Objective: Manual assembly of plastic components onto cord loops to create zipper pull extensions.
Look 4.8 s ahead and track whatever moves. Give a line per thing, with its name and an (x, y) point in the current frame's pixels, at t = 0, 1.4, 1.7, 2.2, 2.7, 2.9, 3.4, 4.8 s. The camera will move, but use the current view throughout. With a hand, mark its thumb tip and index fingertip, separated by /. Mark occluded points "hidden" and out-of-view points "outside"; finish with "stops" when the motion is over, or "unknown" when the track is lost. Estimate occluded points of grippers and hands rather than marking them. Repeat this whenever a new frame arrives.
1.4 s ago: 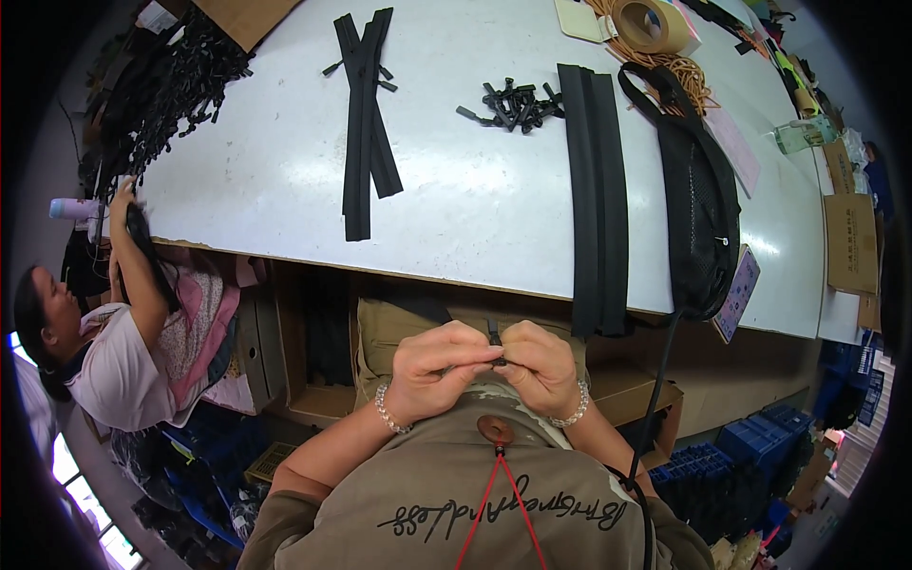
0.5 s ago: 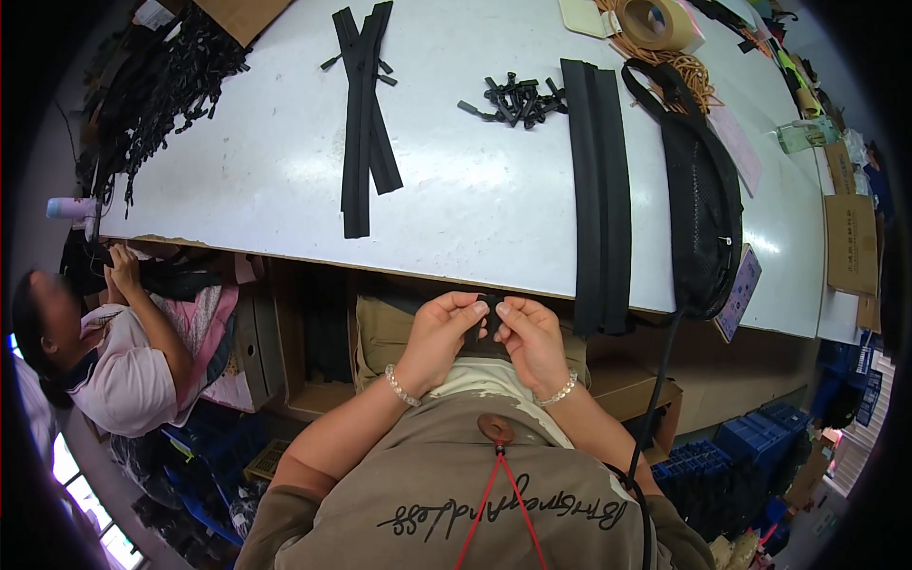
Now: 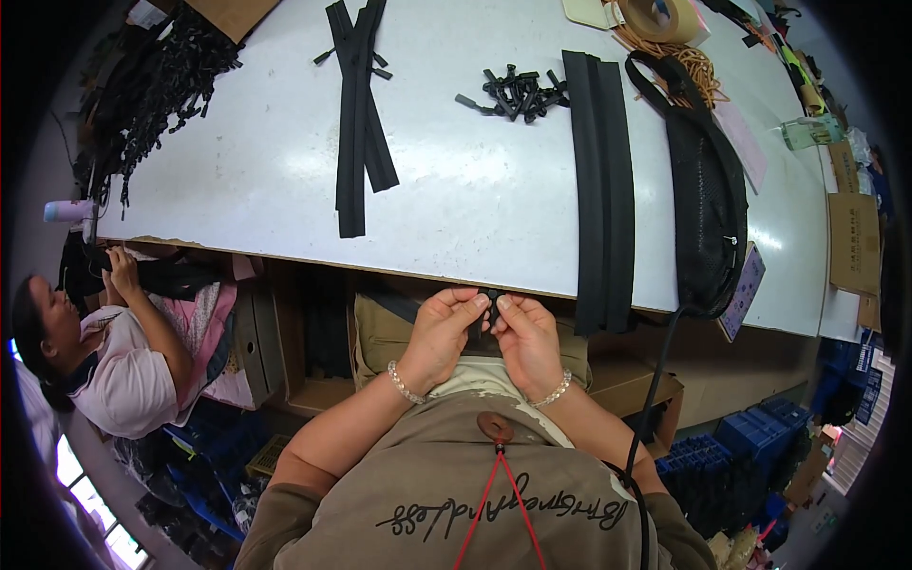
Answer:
black zipper tape: (480, 319) (487, 332) (485, 343) (488, 339) (475, 333) (469, 317) (480, 328) (472, 345)
black zipper slider with pull tab: (493, 306) (494, 322) (493, 327) (497, 325) (484, 321) (486, 320) (492, 317) (475, 312)
left hand: (480, 299)/(487, 295) (483, 342)/(481, 338) (484, 336)/(489, 324) (486, 323)/(497, 316) (471, 300)/(486, 296) (465, 292)/(478, 282) (486, 331)/(487, 307) (465, 321)/(478, 305)
right hand: (504, 303)/(501, 301) (505, 344)/(510, 333) (500, 338)/(505, 328) (492, 333)/(503, 339) (485, 344)/(508, 347) (482, 340)/(490, 344) (504, 323)/(504, 303) (495, 334)/(486, 339)

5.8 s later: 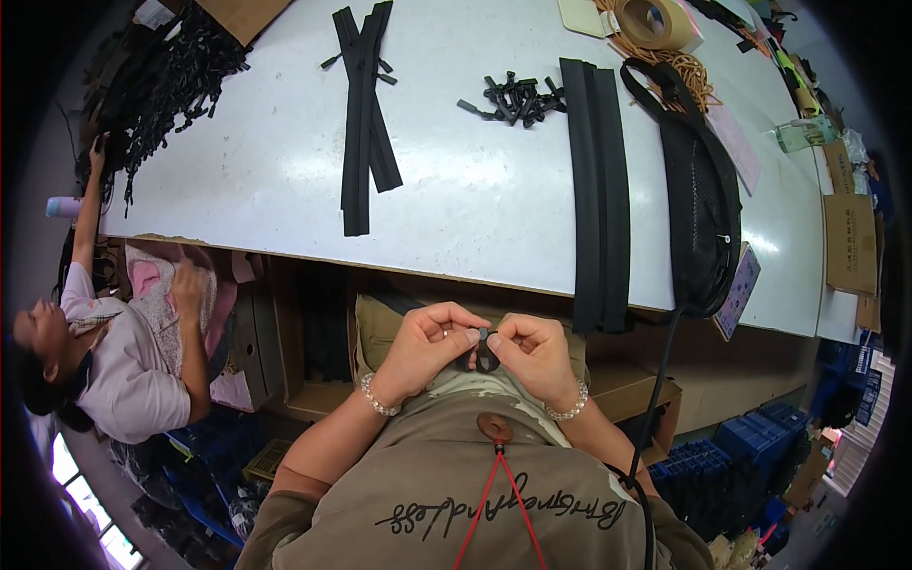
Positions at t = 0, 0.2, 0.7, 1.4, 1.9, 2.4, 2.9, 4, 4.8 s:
black zipper tape: (482, 353) (480, 352) (477, 343) (461, 347) (473, 364) (470, 322) stops
black zipper slider with pull tab: (483, 336) (483, 335) (485, 324) (486, 340) (487, 352) (486, 341) (488, 314) (488, 304) (484, 315)
left hand: (476, 335)/(485, 329) (475, 336)/(484, 330) (475, 336)/(478, 322) (476, 355)/(482, 343) (479, 360)/(487, 350) (478, 357)/(470, 348) (478, 320)/(475, 313) (475, 297)/(478, 298) (479, 333)/(476, 317)
right hand: (492, 340)/(497, 351) (492, 339)/(496, 350) (496, 333)/(497, 334) (497, 357)/(499, 353) (498, 353)/(499, 358) (500, 351)/(500, 342) (494, 327)/(495, 321) (501, 298)/(503, 300) (491, 331)/(489, 324)

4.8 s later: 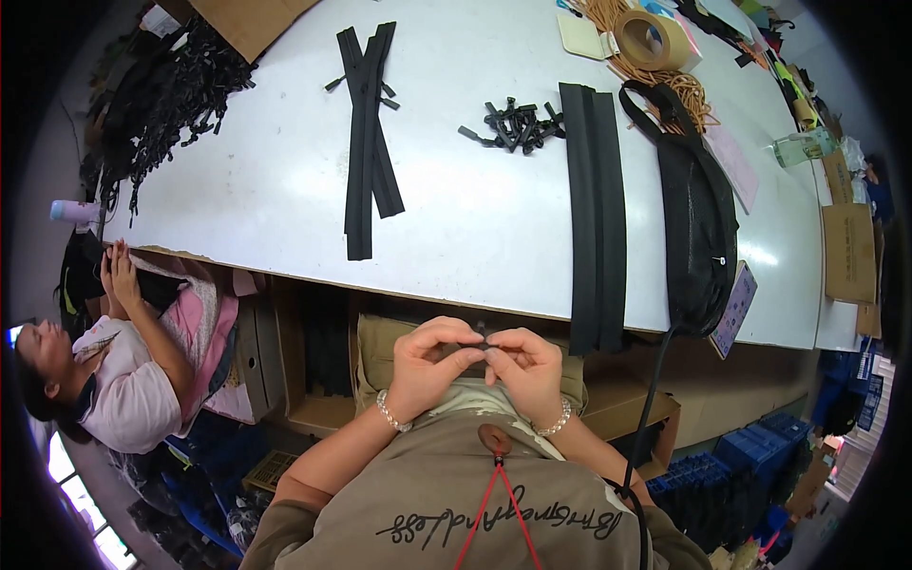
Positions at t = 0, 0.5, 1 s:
black zipper slider with pull tab: (483, 338) (485, 345) (485, 356)

